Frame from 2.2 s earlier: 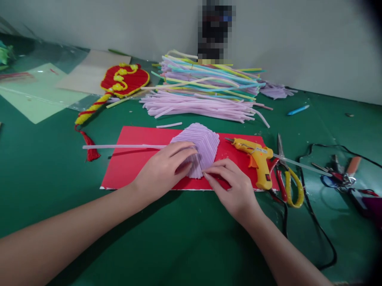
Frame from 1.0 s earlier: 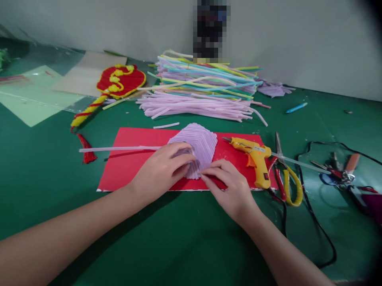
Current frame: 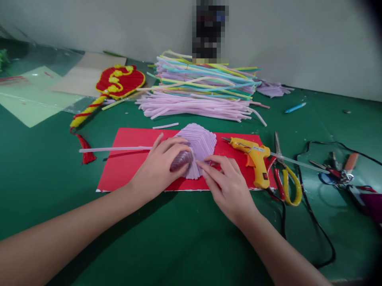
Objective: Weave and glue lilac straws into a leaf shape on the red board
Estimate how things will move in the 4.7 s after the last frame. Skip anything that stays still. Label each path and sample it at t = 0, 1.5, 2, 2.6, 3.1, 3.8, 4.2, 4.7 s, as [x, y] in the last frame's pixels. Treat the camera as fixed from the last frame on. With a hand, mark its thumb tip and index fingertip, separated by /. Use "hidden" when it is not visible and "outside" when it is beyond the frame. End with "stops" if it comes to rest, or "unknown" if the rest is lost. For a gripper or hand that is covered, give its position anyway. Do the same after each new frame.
right hand: [206, 173]/[197, 162] [208, 174]/[196, 164] [207, 175]/[194, 164] [206, 177]/[196, 169] [204, 176]/[197, 170] [199, 180]/[197, 174] [200, 181]/[198, 178] [200, 180]/[197, 178]

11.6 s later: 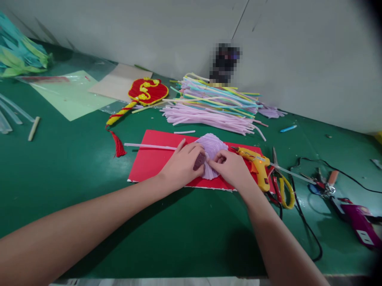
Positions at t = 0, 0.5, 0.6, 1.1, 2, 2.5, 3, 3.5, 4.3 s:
yellow hot glue gun: [255, 160] [255, 160] [255, 160] [255, 160] [255, 160] [256, 161] [279, 153] [270, 158] [276, 155]
left hand: [201, 164]/[205, 158] [200, 165]/[205, 158] [201, 164]/[205, 159] [201, 165]/[205, 159] [201, 164]/[206, 159] [202, 166]/[208, 157] [202, 167]/[208, 159] [197, 159]/[208, 157] [195, 161]/[200, 172]
right hand: [208, 161]/[215, 165] [208, 161]/[215, 165] [208, 160]/[215, 165] [209, 162]/[215, 166] [225, 169]/[226, 169] [255, 177]/[266, 182] [277, 171]/[284, 176] [273, 169]/[279, 170] [225, 151]/[226, 144]

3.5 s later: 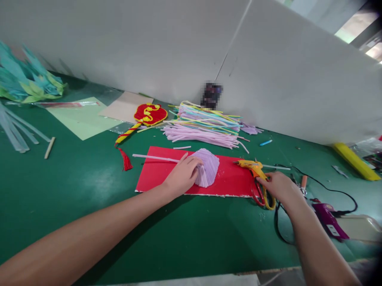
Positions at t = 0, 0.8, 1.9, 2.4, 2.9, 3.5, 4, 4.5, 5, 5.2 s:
woven lilac leaf: [202, 167] [203, 168] [215, 158] [206, 156] [199, 161] [206, 169] [206, 169] [207, 167] stops
left hand: [195, 170]/[204, 168] [194, 172]/[199, 181] [196, 174]/[200, 183] [207, 172]/[208, 164] unknown
right hand: [258, 177]/[263, 178] [217, 162]/[218, 157] [228, 157]/[226, 157] [216, 164]/[217, 153] [213, 165]/[209, 166] [216, 163]/[210, 162] stops

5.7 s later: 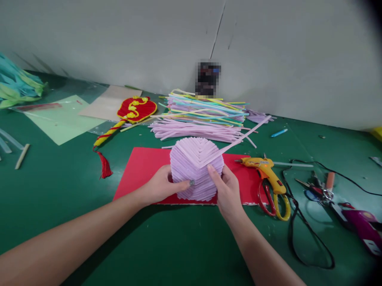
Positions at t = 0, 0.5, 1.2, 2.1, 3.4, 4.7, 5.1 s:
woven lilac leaf: [196, 168] [195, 172] [192, 171] [193, 174] [190, 179] stops
loose lilac straw: hidden hidden hidden hidden hidden [196, 121] [203, 99]
left hand: [193, 183]/[193, 176] [190, 167]/[191, 160] [190, 167]/[189, 161] [192, 171]/[190, 163] [203, 196]/[202, 169] [201, 198]/[201, 170] [197, 189]/[201, 168]
right hand: [210, 167]/[206, 160] [207, 169]/[204, 160] [213, 165]/[209, 167] [218, 162]/[219, 168] [213, 163]/[211, 163] [204, 111]/[208, 113] [210, 104]/[208, 100]

